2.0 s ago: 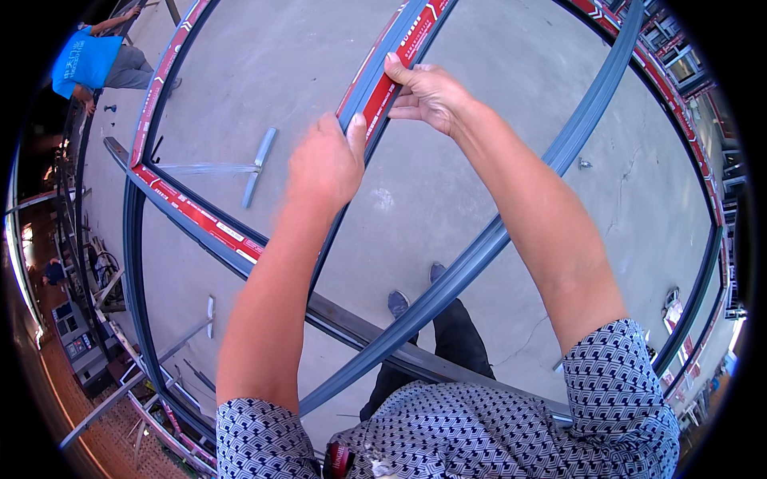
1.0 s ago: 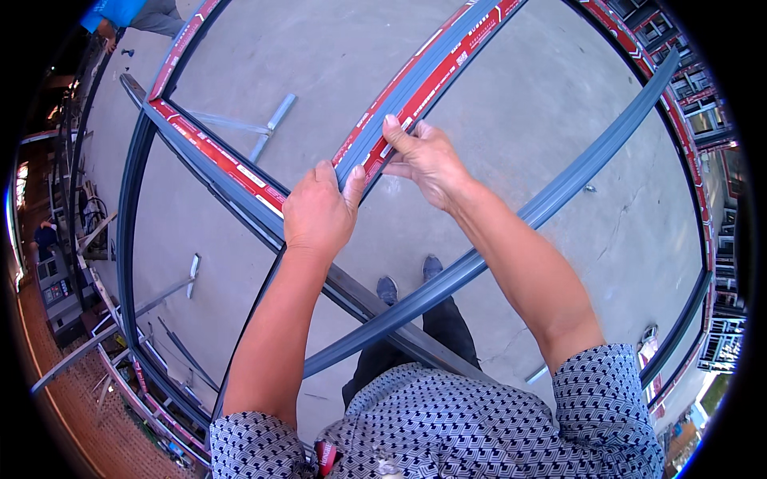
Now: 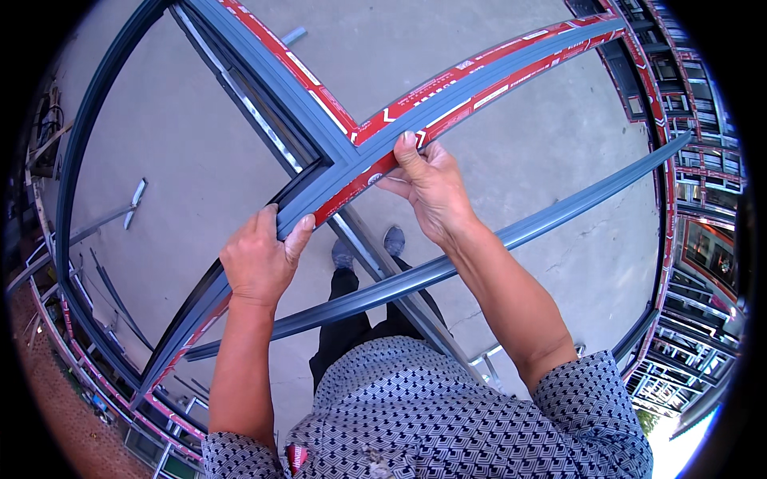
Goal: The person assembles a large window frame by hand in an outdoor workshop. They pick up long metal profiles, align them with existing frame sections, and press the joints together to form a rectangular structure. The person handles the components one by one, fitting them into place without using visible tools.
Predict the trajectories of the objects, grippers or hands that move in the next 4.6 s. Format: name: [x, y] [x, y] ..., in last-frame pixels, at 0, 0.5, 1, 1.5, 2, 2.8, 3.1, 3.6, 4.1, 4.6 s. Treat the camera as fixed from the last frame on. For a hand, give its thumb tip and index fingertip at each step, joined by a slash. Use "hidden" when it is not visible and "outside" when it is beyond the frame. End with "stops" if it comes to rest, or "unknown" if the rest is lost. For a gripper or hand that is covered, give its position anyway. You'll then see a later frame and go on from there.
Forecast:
long grey metal strip with red film: [357, 186] [350, 190] [353, 186] [353, 183] [366, 173] [328, 219] [318, 233] [321, 226] [285, 245] [374, 205]
left hand: [311, 217]/[270, 212] [314, 212]/[275, 212] [312, 215]/[273, 208] [314, 222]/[278, 204] [319, 220]/[291, 191] [223, 310]/[196, 299] [215, 322]/[192, 317] [206, 315]/[192, 307] [172, 323]/[179, 326] [175, 314]/[165, 305]
right hand: [405, 130]/[395, 141] [368, 157]/[361, 162] [351, 169]/[351, 173] [318, 195]/[321, 195] [323, 202]/[325, 210] [251, 277]/[246, 236] [241, 288]/[235, 249] [227, 275]/[237, 253] [212, 271]/[240, 258] [288, 322]/[279, 293]

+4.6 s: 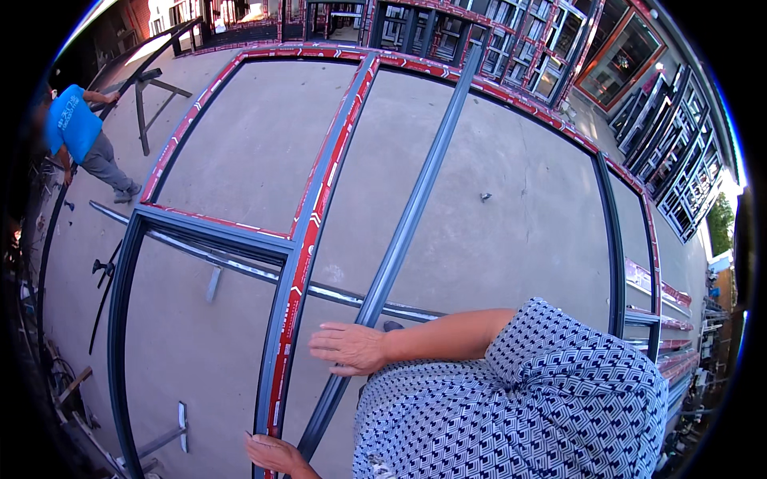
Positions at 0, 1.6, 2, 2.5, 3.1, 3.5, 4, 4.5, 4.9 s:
long grey metal strip with red film: [389, 266] [381, 244] [381, 250] [408, 240] [483, 239] [508, 249] [536, 255] [540, 207] [502, 233]
left hand: [257, 435]/[246, 436] [358, 414]/[345, 429] [364, 413]/[349, 419] [372, 392]/[353, 391] [432, 335]/[409, 322] [451, 316]/[431, 292] [455, 301]/[444, 289] [505, 299]/[498, 299] [546, 337]/[553, 317]
right hand: [333, 372]/[314, 353] [364, 332]/[363, 308] [397, 254]/[393, 260] [437, 265]/[434, 261] [529, 267]/[516, 252] [557, 271]/[547, 256] [585, 275]/[579, 254] [608, 254]/[603, 235] [579, 297]/[579, 285]

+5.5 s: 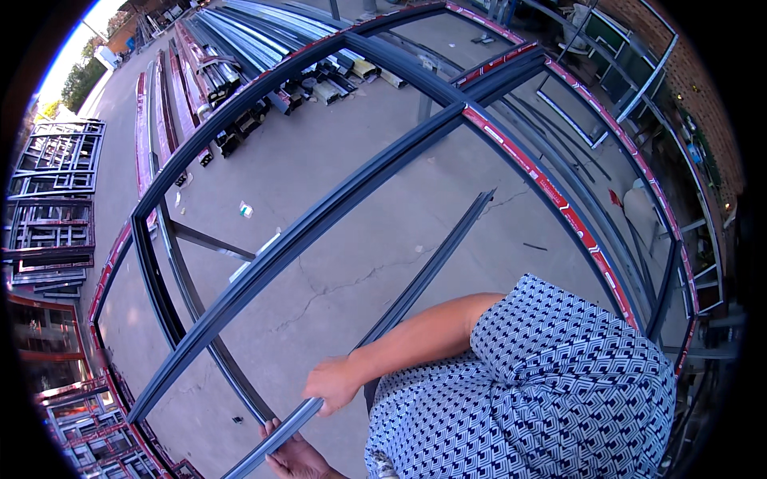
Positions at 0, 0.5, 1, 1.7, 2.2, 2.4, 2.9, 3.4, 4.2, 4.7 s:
long grey metal strip with red film: [309, 407] [264, 387] [248, 351] [233, 323] [234, 320] [233, 321] [234, 324] [236, 327] [286, 274] [327, 236]
left hand: [265, 455]/[261, 426] [246, 388]/[255, 383] [233, 340]/[251, 339] [228, 306]/[245, 303] [230, 301]/[248, 300] [230, 299]/[248, 298] [235, 292]/[250, 295] [235, 296]/[251, 297] [219, 308]/[242, 309] [214, 309]/[238, 316]
right hand: [326, 411]/[323, 399] [344, 336]/[338, 322] [369, 277]/[371, 265] [347, 226]/[354, 213] [346, 223]/[355, 211] [345, 217]/[354, 206] [356, 211]/[364, 202] [362, 219]/[361, 206] [426, 157]/[435, 173] [437, 127]/[435, 149]

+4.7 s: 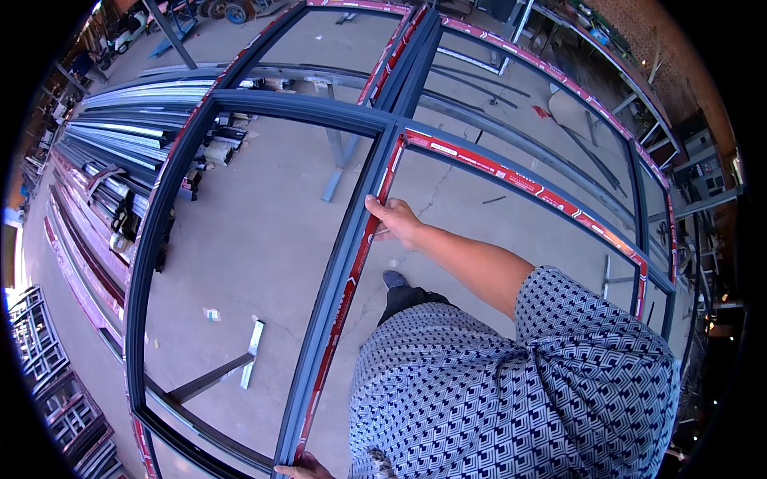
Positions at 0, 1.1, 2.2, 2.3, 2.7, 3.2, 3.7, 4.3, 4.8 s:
long grey metal strip with red film: [326, 365] [332, 353] [327, 361] [325, 361] [324, 351] [308, 357] [305, 374] [295, 376] [296, 385]
left hand: [276, 455]/[294, 444] [271, 448]/[291, 440] [270, 457]/[291, 446] [272, 458]/[292, 448] [291, 353]/[276, 358] [350, 281]/[317, 272] [348, 287]/[313, 278] [342, 298]/[308, 288] [345, 295]/[312, 274]
right hand: [366, 196]/[371, 212] [364, 215]/[369, 225] [364, 215]/[360, 226] [363, 217]/[358, 229] [357, 228]/[359, 236] [349, 239]/[351, 239] [345, 249]/[351, 249] [337, 259]/[344, 254] [341, 250]/[343, 243]

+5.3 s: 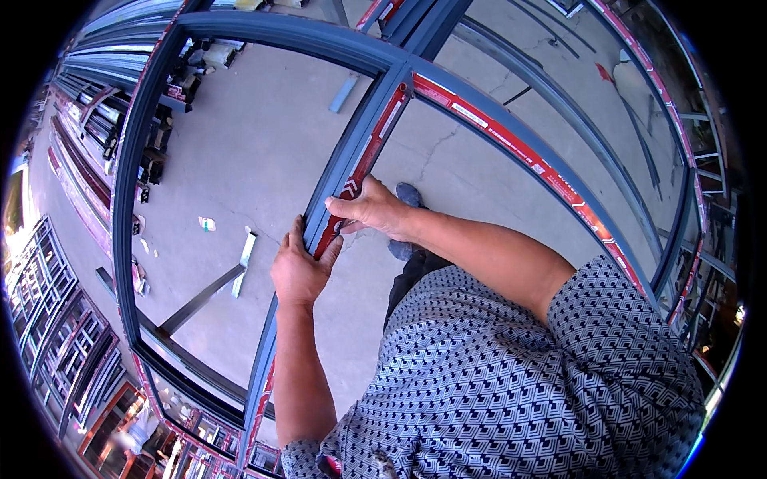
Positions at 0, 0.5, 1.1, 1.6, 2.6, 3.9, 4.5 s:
long grey metal strip with red film: [271, 374] [265, 381] [264, 380] [258, 383] [259, 377] [259, 347] [258, 330]
left hand: [338, 242]/[297, 222] [340, 235]/[296, 218] [336, 240]/[297, 224] [331, 235]/[294, 223] [329, 253]/[291, 231] [329, 260]/[288, 230] [322, 260]/[284, 235]
right hand: [327, 203]/[335, 188] [327, 199]/[337, 181] [326, 204]/[338, 184] [324, 204]/[336, 186] [326, 210]/[329, 207] [323, 212]/[327, 214] [319, 217]/[322, 216]

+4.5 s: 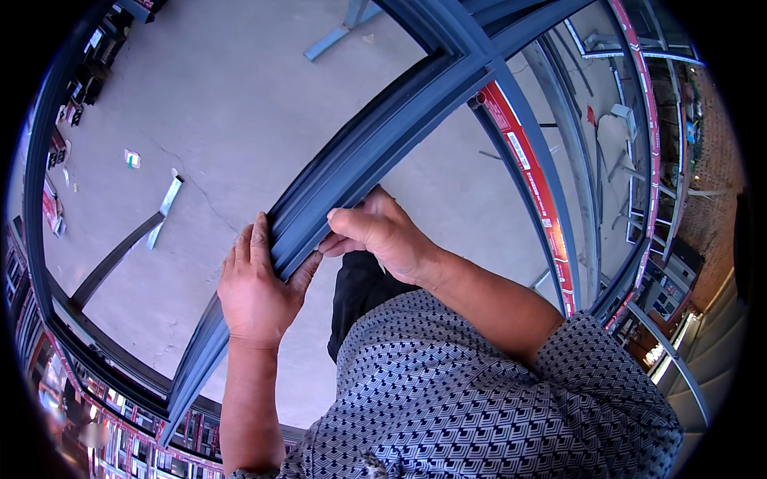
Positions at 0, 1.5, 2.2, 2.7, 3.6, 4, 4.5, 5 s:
long grey metal strip with red film: [223, 353] [241, 379] [246, 385] [237, 371] [203, 385] [196, 393] [199, 390] [191, 409]
left hand: [303, 255]/[258, 213] [317, 237]/[269, 212] [316, 239]/[268, 216] [322, 227]/[273, 212] [324, 216]/[283, 218] [235, 327]/[211, 323] [238, 327]/[218, 337] [229, 327]/[212, 330]
right hand: [335, 210]/[323, 202] [384, 119]/[397, 120] [387, 118]/[398, 120] [388, 107]/[398, 108] [344, 118]/[358, 117] [356, 100]/[362, 95] [361, 100]/[366, 94] [231, 277]/[243, 261]

